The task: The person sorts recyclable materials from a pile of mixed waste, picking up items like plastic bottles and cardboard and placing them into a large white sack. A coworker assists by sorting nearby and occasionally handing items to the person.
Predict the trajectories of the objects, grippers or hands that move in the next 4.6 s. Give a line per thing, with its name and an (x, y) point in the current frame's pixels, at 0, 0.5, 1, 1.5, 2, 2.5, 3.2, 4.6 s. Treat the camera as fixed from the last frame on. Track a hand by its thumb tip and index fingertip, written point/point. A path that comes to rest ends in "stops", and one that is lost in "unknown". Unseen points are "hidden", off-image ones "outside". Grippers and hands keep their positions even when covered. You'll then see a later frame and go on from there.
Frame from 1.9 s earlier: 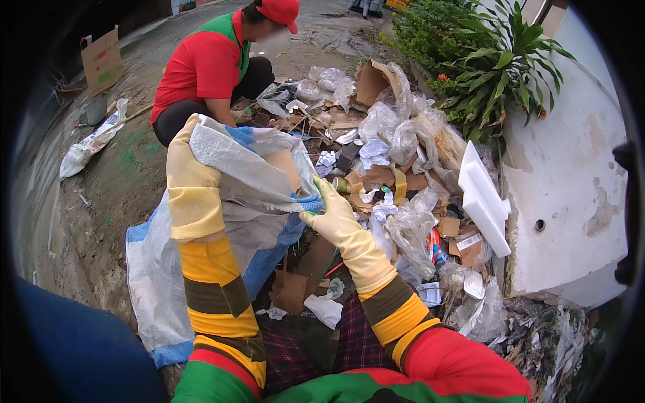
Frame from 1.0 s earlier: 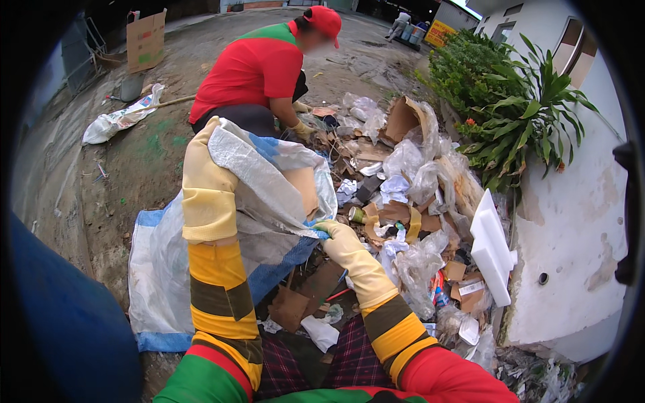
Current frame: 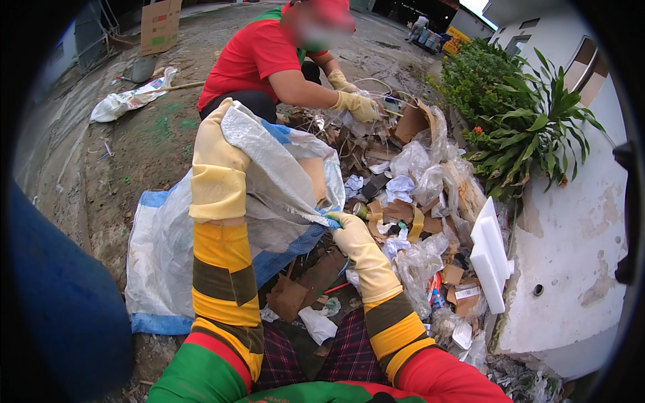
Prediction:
white woven sack with blue stripes: (250, 212) (248, 217) (231, 223) (249, 223) (255, 225) (236, 223) (263, 218) (262, 221)
crumpled clear plastic bag: (419, 268) (419, 268) (419, 268) (419, 268) (419, 268) (419, 268) (419, 268) (423, 254)
left hand: (226, 99)/(230, 103) (211, 104)/(216, 102) (196, 113)/(203, 111) (214, 111)/(219, 112) (225, 112)/(231, 113) (162, 124)/(170, 124) (206, 110)/(209, 112) (205, 107)/(214, 109)
right hand: (332, 227)/(324, 217) (348, 221)/(339, 209) (338, 225)/(328, 215) (339, 225)/(330, 219) (342, 227)/(333, 220) (320, 229)/(311, 217) (343, 213)/(336, 202) (399, 267)/(425, 264)

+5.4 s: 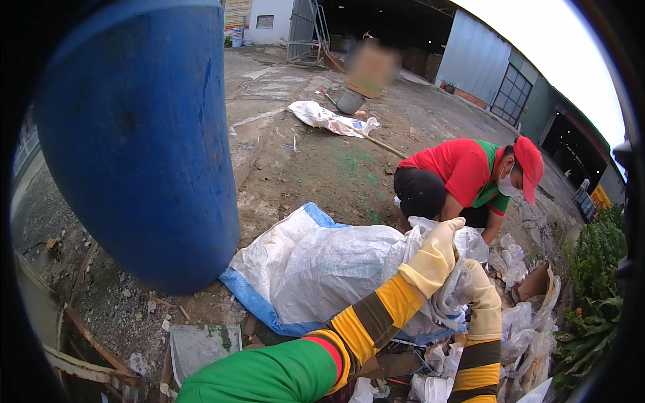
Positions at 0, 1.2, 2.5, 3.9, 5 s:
white woven sack with blue stripes: (343, 267) (392, 285) (408, 297) (392, 284) (385, 279)
whitish translucent plastic bag: (433, 383) (438, 392) (485, 361) (446, 247) hidden
left hand: (461, 220)/(465, 225) (415, 180)/(419, 179) (444, 204)/(446, 203) (411, 192)/(414, 189) (407, 198)/(408, 184)
right hand: (449, 268)/(443, 260) (450, 393)/(477, 393) (494, 376)/(500, 367) (427, 289)/(425, 260) outside

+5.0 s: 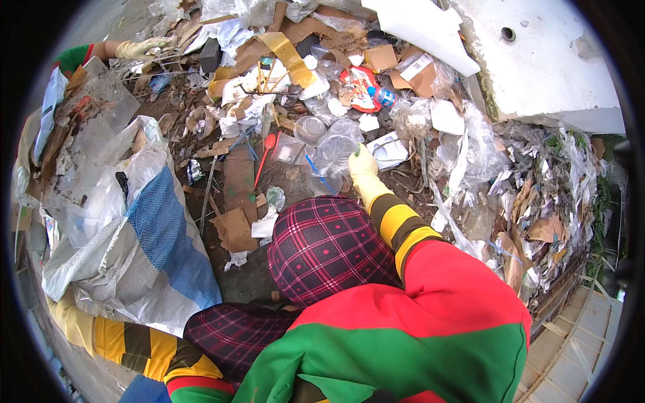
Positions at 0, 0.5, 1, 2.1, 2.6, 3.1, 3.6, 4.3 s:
white woven sack with blue stripes: (136, 232) (130, 265) (119, 273) (120, 274) (123, 256) (124, 247) (115, 253) (121, 253)
clear plastic cup with blue straw: (333, 159) (291, 78) (113, 145) (91, 229) stops
left hand: (57, 258)/(50, 256) (44, 266)/(44, 255) (66, 292)/(59, 287) (62, 285)/(54, 283) (64, 285)/(56, 281) (63, 277)/(56, 276) (59, 264)/(55, 266) (56, 253)/(53, 250)
right hand: (355, 153)/(361, 144) (319, 65)/(317, 61) (130, 117)/(133, 108) (93, 249)/(79, 230) (248, 91)/(263, 58) (248, 115)/(237, 85) (250, 113)/(243, 88) (255, 118)/(245, 83)

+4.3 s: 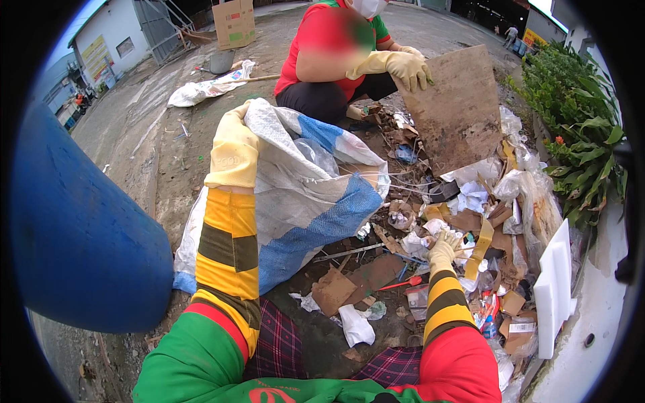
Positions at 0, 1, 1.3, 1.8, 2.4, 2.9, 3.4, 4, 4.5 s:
white woven sack with blue stripes: (292, 196) (307, 196) (301, 194) (303, 199) (279, 192) (236, 166) (156, 108) (89, 116) (74, 167)
bunch of white paper scraps: (441, 234) (442, 228) (442, 229) (439, 194) hidden hidden hidden hidden hidden
left hand: (268, 111)/(267, 104) (247, 103)/(254, 97) (247, 106)/(255, 97) (261, 98)/(271, 97) (243, 93)/(249, 94) (235, 151)/(252, 151) (184, 30)/(211, 34) (116, 45)/(124, 40) (52, 149)/(59, 143)
right hand: (425, 255)/(446, 230) (426, 239)/(440, 226) (433, 236)/(437, 232) (451, 199)/(457, 189) (290, 189)/(270, 178) (302, 170)/(281, 138) (560, 339)/(580, 281) unknown

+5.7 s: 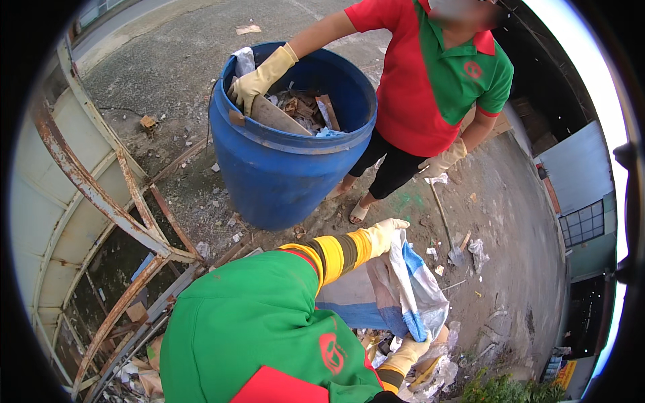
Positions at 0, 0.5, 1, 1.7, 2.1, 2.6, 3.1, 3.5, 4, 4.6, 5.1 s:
white woven sack with blue stripes: (388, 292) (360, 306) (362, 324) (353, 341) (386, 346) (408, 334) (420, 297) (397, 289) (401, 287) (395, 300) (392, 318)
left hand: (407, 221)/(408, 228) (344, 258)/(346, 257) (361, 289)/(361, 287) (373, 330)/(374, 324) (396, 303)/(397, 305) (422, 277)/(426, 281) (428, 243)/(432, 242) (411, 247)/(414, 238) (395, 269)/(374, 262) (370, 297)/(374, 293) (383, 318)/(384, 320)
right hand: (425, 330)/(422, 327) (372, 349)/(370, 346) (348, 373)/(353, 374) (376, 398)/(379, 401) (400, 380)/(398, 377) (402, 374)/(402, 373) (402, 346)/(402, 345) (373, 328)/(374, 327) (375, 319)/(376, 318) (370, 336)/(364, 334) outside

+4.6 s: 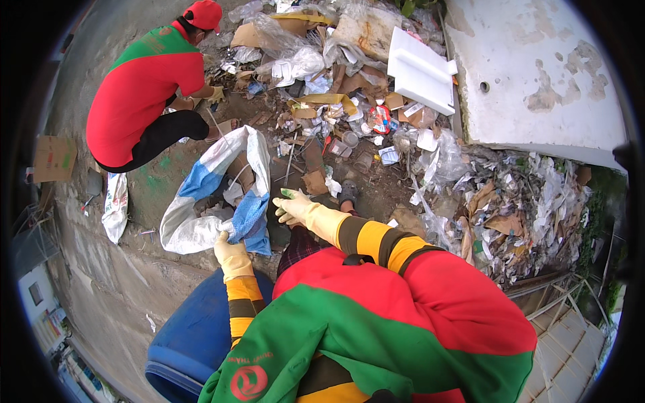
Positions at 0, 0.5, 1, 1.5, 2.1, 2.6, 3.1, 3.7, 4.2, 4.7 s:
white woven sack with blue stripes: (220, 196) (242, 170) (257, 160) (268, 146) (281, 159) (284, 185) (279, 188) (278, 175) (281, 158) (294, 153)
dirty brownish plastic wrap: (405, 139) (405, 139) (405, 139) (405, 139) (403, 134) (380, 85) (290, 97) (278, 137) stops
left hand: (237, 235)/(231, 230) (248, 183)/(251, 178) (265, 167)/(270, 163) (256, 169)/(260, 163) (283, 183)/(271, 179) (276, 173)/(276, 169) (280, 175)/(277, 172) (276, 169)/(272, 163) (272, 155)/(275, 150) (293, 156)/(292, 153)
right hand: (275, 201)/(280, 194) (444, 178)/(447, 178) (436, 210)/(449, 201) (402, 166)/(417, 152) (401, 143)/(406, 132) (388, 83)/(392, 76) (307, 101)/(313, 91) (297, 120)/(296, 111) (334, 140)/(332, 133) (321, 128)/(314, 137)

